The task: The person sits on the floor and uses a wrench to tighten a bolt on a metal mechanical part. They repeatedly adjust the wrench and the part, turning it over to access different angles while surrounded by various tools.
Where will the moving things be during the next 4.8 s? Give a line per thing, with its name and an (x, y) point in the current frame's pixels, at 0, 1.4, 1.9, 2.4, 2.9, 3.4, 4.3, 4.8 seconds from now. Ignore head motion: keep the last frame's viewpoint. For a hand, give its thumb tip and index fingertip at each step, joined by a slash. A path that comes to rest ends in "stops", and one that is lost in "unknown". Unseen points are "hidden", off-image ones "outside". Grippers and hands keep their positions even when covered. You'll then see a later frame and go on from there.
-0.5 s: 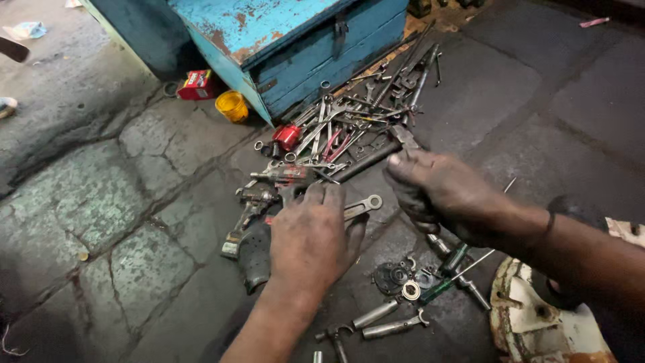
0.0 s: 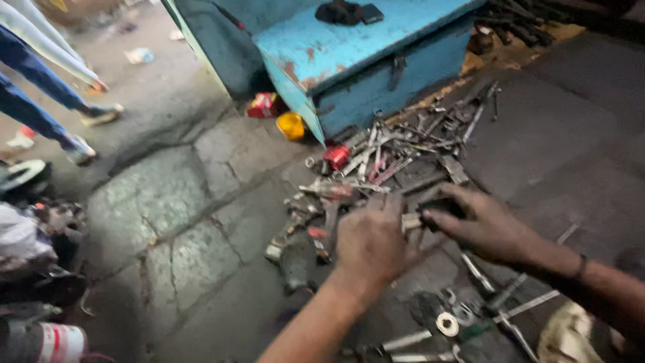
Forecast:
metal connecting rod: (408, 221) (240, 129) (243, 126) (396, 213) (418, 240) (425, 216) (433, 227) (413, 223)
small dark piece of emery cloth: (440, 209) hidden hidden (489, 226) (460, 238) (455, 220) (452, 216) (457, 212)
left hand: (427, 229)/(396, 206) (265, 112)/(130, 68) (264, 122)/(206, 83) (406, 209)/(376, 217) (437, 276)/(423, 252) (438, 250)/(426, 192) (455, 257)/(448, 188) (431, 245)/(432, 179)
right hand: (427, 217)/(424, 213) (486, 290)/(459, 263) (488, 289)/(465, 272) (493, 240)/(488, 237) (442, 245)/(427, 218) (435, 226)/(437, 219) (449, 225)/(450, 202) (425, 212)/(433, 199)

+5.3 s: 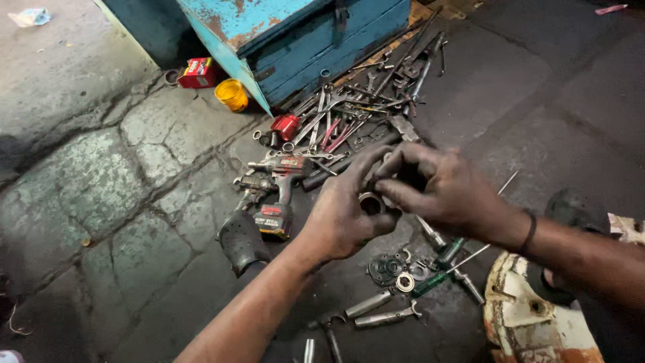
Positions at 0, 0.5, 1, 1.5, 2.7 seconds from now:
metal connecting rod: (371, 191) (371, 180) (331, 154) (316, 146) (241, 135)
small dark piece of emery cloth: (407, 168) (411, 162) (397, 144) hidden hidden
left hand: (392, 216)/(390, 139) (390, 208)/(383, 142) (348, 178)/(328, 116) (337, 158)/(308, 100) (257, 122)/(244, 107)
right hand: (391, 181)/(388, 176) (390, 162)/(393, 159) (384, 161)/(388, 141) (410, 147)/(409, 143) (392, 138)/(401, 124)

